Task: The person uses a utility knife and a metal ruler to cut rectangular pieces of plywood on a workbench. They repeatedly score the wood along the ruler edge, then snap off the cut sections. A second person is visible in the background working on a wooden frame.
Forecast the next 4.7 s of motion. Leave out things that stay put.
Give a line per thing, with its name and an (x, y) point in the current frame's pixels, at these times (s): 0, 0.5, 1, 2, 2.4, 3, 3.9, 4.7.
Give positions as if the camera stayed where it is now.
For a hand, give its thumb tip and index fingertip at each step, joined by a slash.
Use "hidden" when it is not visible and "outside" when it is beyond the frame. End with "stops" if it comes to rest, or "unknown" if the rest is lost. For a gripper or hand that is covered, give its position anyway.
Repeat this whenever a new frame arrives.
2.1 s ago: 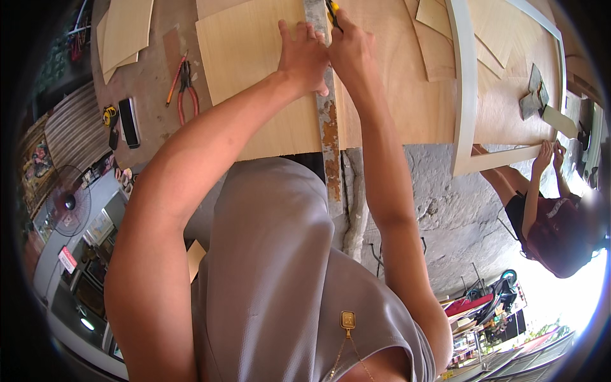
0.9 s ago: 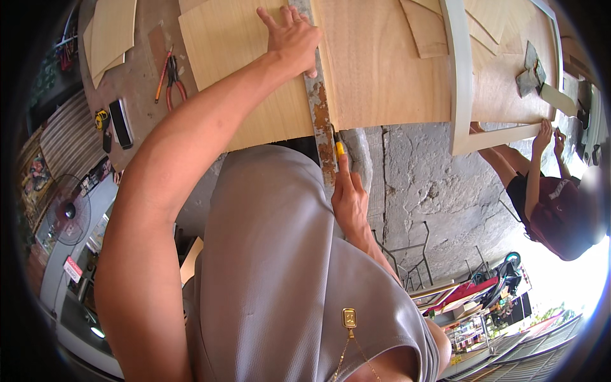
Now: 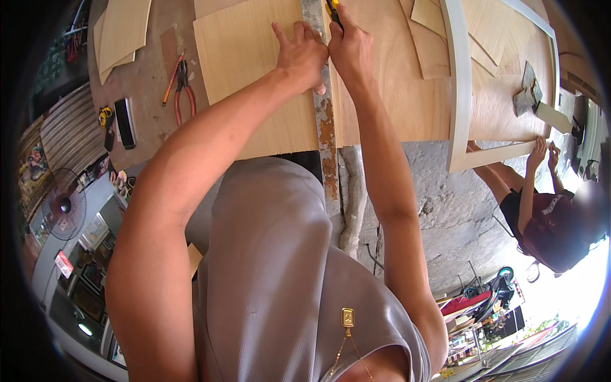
yellow and black utility knife: (335, 13) (331, 19) (339, 108) (376, 149) (404, 132) (360, 33) (334, 14) (336, 26)
long rusty metal ruler: (319, 65) (318, 66) (319, 68) (343, 77) (375, 57) (359, 5) stops
left hand: (313, 91)/(311, 39) (310, 85)/(313, 53) (311, 91)/(309, 36) (311, 62)/(290, 16) (302, 39)/(290, 11) (308, 45)/(294, 19) stops
right hand: (333, 25)/(336, 7) (333, 37)/(332, 19) (341, 136)/(346, 110) (367, 164)/(383, 153) (406, 141)/(405, 137) (355, 33)/(359, 26) (325, 9)/(335, 14) (326, 10)/(335, 15)

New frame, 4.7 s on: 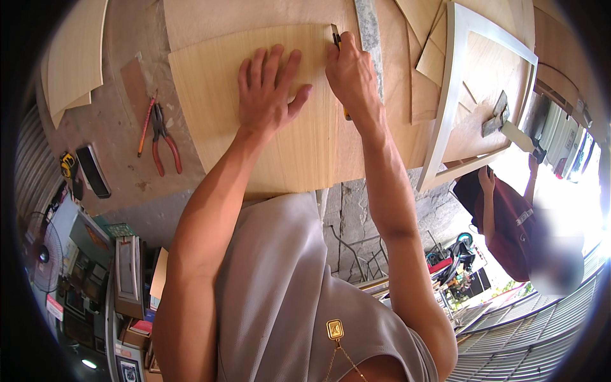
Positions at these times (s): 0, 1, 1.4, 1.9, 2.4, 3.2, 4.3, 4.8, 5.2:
yellow and black utility knife: (341, 67) (340, 78) (338, 102) (336, 145) (332, 196) (341, 75) (336, 148) (328, 237) (341, 136)
left hand: (305, 85)/(299, 54) (307, 83)/(294, 51) (308, 80)/(294, 49) (306, 78)/(295, 47) (296, 73)/(285, 41) (307, 87)/(294, 54) (302, 78)/(291, 45) (297, 68)/(282, 36) (303, 72)/(290, 40)
right hand: (333, 47)/(340, 51) (330, 55)/(339, 59) (328, 80)/(338, 82) (327, 136)/(335, 137) (322, 195)/(328, 194) (334, 49)/(341, 53) (327, 139)/(335, 140) (321, 230)/(325, 226) (338, 118)/(343, 117)

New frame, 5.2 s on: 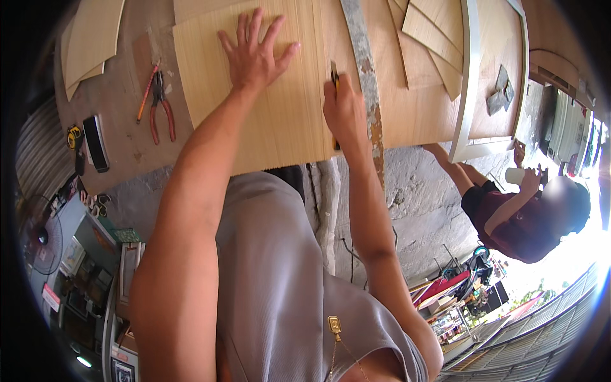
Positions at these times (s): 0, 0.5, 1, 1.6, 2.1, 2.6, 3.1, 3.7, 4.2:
yellow and black utility knife: (335, 103) (326, 38) (313, 37) (318, 149) (340, 230) (332, 62) (330, 45) (331, 65) (325, 176)
left hand: (295, 45)/(281, 15) (296, 53)/(283, 26) (287, 54)/(273, 25) (286, 45)/(275, 16) (296, 42)/(279, 10) (305, 44)/(293, 16) (305, 48)/(294, 19) (306, 49)/(295, 19) (298, 43)/(290, 9)
right hand: (330, 84)/(336, 85) (315, 15)/(324, 22) (303, 32)/(315, 20) (310, 145)/(316, 138) (336, 219)/(341, 220) (325, 39)/(333, 42) (319, 22)/(327, 31) (318, 40)/(329, 44) (319, 171)/(325, 172)

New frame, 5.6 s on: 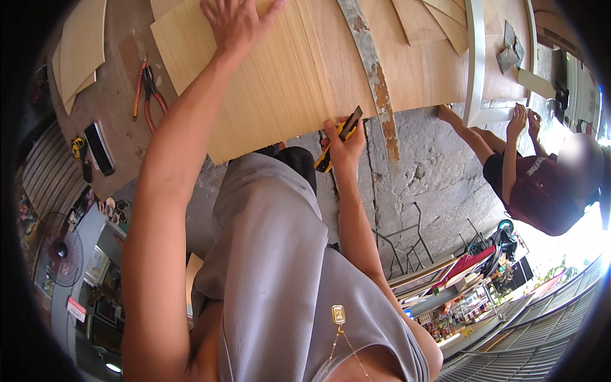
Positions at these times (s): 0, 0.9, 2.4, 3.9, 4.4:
yellow and black utility knife: (338, 141) (337, 140) (319, 111) (321, 24) outside
left hand: (276, 5)/outside (276, 6)/outside outside (284, 12)/outside (289, 15)/outside
right hand: (327, 122)/(340, 122) (326, 124)/(337, 123) (309, 103)/(329, 93) (311, 8)/(322, 4) outside

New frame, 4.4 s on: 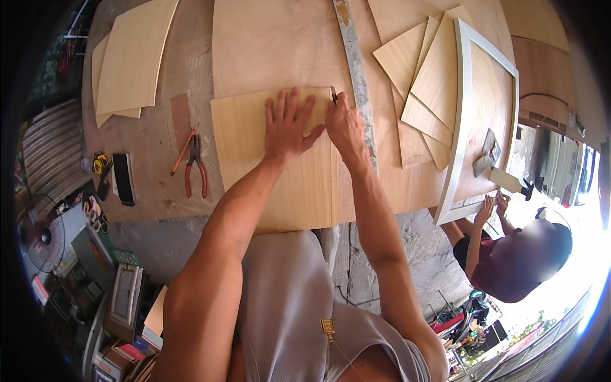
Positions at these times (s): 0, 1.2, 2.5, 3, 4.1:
yellow and black utility knife: (338, 115) (339, 123) hidden (321, 278) (370, 307)
left hand: (319, 127)/(312, 96) (318, 125)/(311, 98) (316, 109)/(307, 80) (303, 108)/(291, 76) (281, 242)/(279, 236)
right hand: (332, 104)/(339, 104) (329, 105)/(337, 105) (331, 282)/(335, 272) (321, 277)/(325, 269) (369, 310)/(366, 303)

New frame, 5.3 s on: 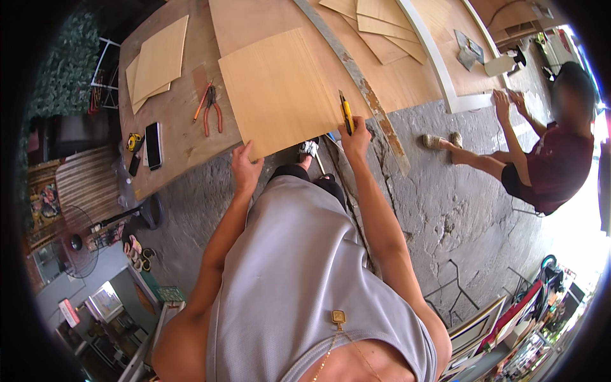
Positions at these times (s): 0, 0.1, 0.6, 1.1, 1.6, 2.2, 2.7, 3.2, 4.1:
yellow and black utility knife: (347, 117) (349, 116) (361, 112) (343, 70) (323, 54) (318, 56) (320, 58) (328, 83) (355, 138)
left hand: (260, 158)/(251, 142) (262, 159)/(252, 142) (269, 134)/(248, 115) (303, 59)/(293, 46) (303, 62)/(294, 48) (304, 65)/(295, 49) (303, 65)/(295, 49) (305, 62)/(296, 48) (301, 58)/(292, 44)
right hand: (340, 126)/(351, 119) (342, 126)/(353, 120) (352, 117)/(358, 114) (343, 66)/(342, 72) (318, 47)/(322, 41) (307, 47)/(315, 47) (306, 51)/(315, 49) (318, 73)/(324, 73) (348, 135)/(354, 137)

